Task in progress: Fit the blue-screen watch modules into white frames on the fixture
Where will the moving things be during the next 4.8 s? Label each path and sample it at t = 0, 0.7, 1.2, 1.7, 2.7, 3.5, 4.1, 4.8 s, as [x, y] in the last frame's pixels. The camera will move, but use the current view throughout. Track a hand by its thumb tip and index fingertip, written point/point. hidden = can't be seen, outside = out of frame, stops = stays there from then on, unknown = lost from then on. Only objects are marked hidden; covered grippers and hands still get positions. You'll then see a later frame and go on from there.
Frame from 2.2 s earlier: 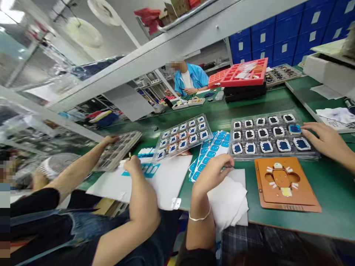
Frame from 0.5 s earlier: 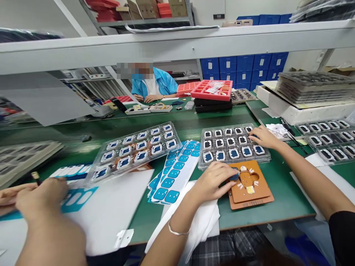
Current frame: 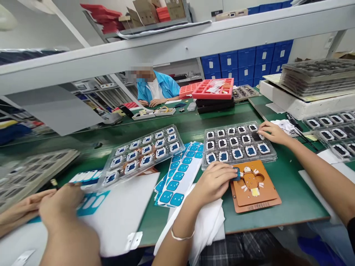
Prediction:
white watch frame: [252, 128] [252, 128] [253, 132] [255, 173] [251, 179] [251, 179] [263, 158] [260, 136]
blue watch screen piece: [237, 174] [255, 180] [252, 180] [251, 180] [251, 179] [251, 178] [263, 157] [260, 136]
left hand: [228, 179]/[237, 178] [254, 200]/[258, 185] [252, 200]/[254, 185] [252, 199]/[254, 185] [253, 193]/[246, 171] [253, 197]/[250, 171] [252, 195]/[248, 164] [252, 197]/[255, 185]
right hand: [260, 131]/[258, 135] [253, 134]/[251, 132] [256, 134]/[254, 130] [259, 180]/[265, 173] [257, 185]/[250, 176] [257, 186]/[250, 174] [270, 164]/[255, 152] [259, 140]/[257, 129]

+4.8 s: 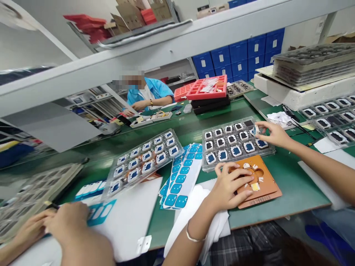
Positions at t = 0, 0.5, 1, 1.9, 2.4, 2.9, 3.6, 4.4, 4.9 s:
white watch frame: [257, 131] [252, 126] [248, 123] stops
white watch frame: [243, 135] [243, 135] [243, 135] [243, 135] [243, 135] [243, 135] [243, 134] [255, 163] [256, 165]
blue watch screen piece: [257, 131] [252, 126] [248, 123] stops
blue watch screen piece: [181, 201] [181, 201] [181, 201] [249, 173] [250, 176] stops
left hand: [252, 191]/[254, 180] [257, 192]/[257, 182] [255, 198]/[260, 184] [242, 183]/[245, 183] [247, 190]/[250, 181] [248, 193]/[253, 180] [250, 197]/[253, 181] [251, 196]/[254, 181] [250, 192]/[253, 179]

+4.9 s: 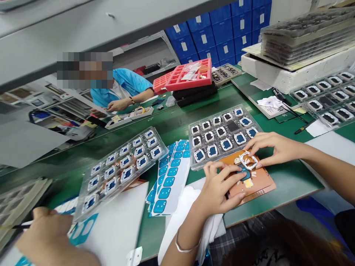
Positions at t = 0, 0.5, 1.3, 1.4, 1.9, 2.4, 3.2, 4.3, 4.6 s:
white watch frame: [248, 160] [243, 170] [242, 171] [242, 171] [247, 163] [247, 142] hidden hidden hidden
blue watch screen piece: [245, 173] [244, 171] [242, 171] [242, 171] [247, 163] [247, 142] hidden hidden hidden
left hand: [244, 190]/[246, 175] [246, 182]/[235, 163] [243, 181]/[237, 168] [243, 181]/[237, 167] [249, 193]/[242, 159] [245, 189]/[246, 174] [252, 191]/[250, 175] unknown
right hand: [256, 167]/[251, 160] [249, 180]/[246, 169] [248, 179]/[249, 171] [248, 178]/[248, 170] [252, 174]/[241, 150] [249, 147]/[245, 135] [200, 143]/[202, 142] [173, 188]/[171, 177] [169, 188]/[169, 175]

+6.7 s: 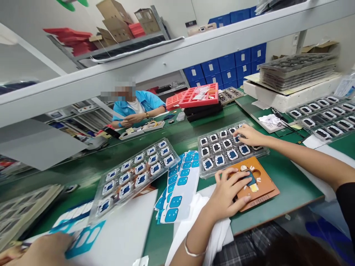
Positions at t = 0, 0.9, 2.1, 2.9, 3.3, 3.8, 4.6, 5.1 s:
white watch frame: [232, 131] [251, 166] [248, 173] [248, 173] [250, 160] [253, 149] [231, 131] [231, 131]
blue watch screen piece: [251, 178] [252, 179] [248, 174] [249, 174] [250, 160] [253, 149] [231, 131] [231, 131]
left hand: [250, 196]/[253, 180] [249, 196]/[252, 180] [254, 190]/[242, 170] [253, 194]/[246, 166] [253, 193]/[241, 162] [252, 192]/[250, 182] [255, 195]/[254, 181] [255, 199]/[255, 183]
right hand: [239, 138]/[234, 137] [255, 166]/[249, 164] [254, 182]/[250, 175] [255, 183]/[248, 170] [256, 168]/[246, 155] [258, 152]/[248, 147] [232, 128]/[229, 129] [176, 201]/[173, 197]

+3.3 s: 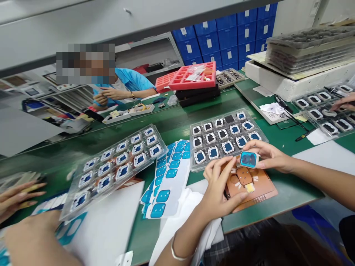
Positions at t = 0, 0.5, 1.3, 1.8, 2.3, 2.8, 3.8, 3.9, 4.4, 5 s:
white watch frame: [248, 160] [253, 146] [228, 121] stops
white watch frame: [222, 134] [222, 134] [222, 134] [222, 134] [222, 134] [222, 134] [222, 134] [222, 134] [225, 133] [238, 145]
blue watch screen piece: [248, 160] [253, 146] [228, 121] stops
blue watch screen piece: [163, 196] [163, 196] [163, 196] [163, 196] [165, 198] [199, 161] [244, 178] stops
left hand: [248, 195]/[238, 159] [248, 194]/[246, 181] [251, 197]/[250, 181] [250, 201]/[251, 182] [249, 202]/[255, 185] [249, 200]/[250, 180] [240, 195]/[245, 181] [243, 197]/[246, 180] [246, 200]/[246, 181] [247, 200]/[249, 182]
right hand: [255, 168]/[244, 151] [258, 148]/[246, 141] [229, 118]/[226, 118] [162, 196]/[159, 192] [168, 208]/[163, 196] [192, 168]/[196, 169] [254, 190]/[250, 186] [257, 185]/[249, 183] [220, 141]/[220, 137] [237, 149]/[230, 140]

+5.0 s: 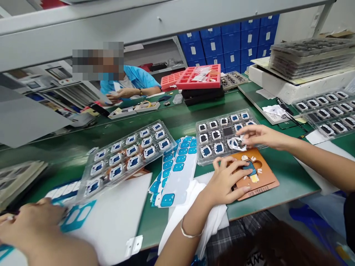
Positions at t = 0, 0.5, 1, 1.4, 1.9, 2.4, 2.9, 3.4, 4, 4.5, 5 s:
white watch frame: [240, 143] [257, 160] [257, 159] [251, 162] [250, 163] [250, 163] [260, 150] [261, 137] [234, 138] [215, 139] [215, 139]
blue watch screen piece: [250, 169] [251, 166] [253, 166] [252, 163] [250, 163] [250, 163] [260, 150] [261, 137] [234, 138] [215, 139] [215, 139]
left hand: [251, 188]/[252, 173] [250, 190]/[250, 174] [242, 176]/[248, 169] [244, 172]/[241, 164] [248, 175]/[243, 160] [247, 177]/[242, 164] [249, 180]/[244, 154] [249, 181]/[253, 171] [253, 183]/[255, 171] [146, 185]/[155, 175] [165, 182]/[169, 170]
right hand: [242, 143]/[236, 136] [264, 166]/[257, 157] [261, 168]/[257, 162] [255, 174]/[252, 166] [254, 173]/[251, 167] [254, 175]/[254, 170] [260, 160]/[255, 147] [263, 142]/[256, 134] [216, 136]/[216, 135] [175, 204]/[165, 195] [172, 206]/[164, 202]

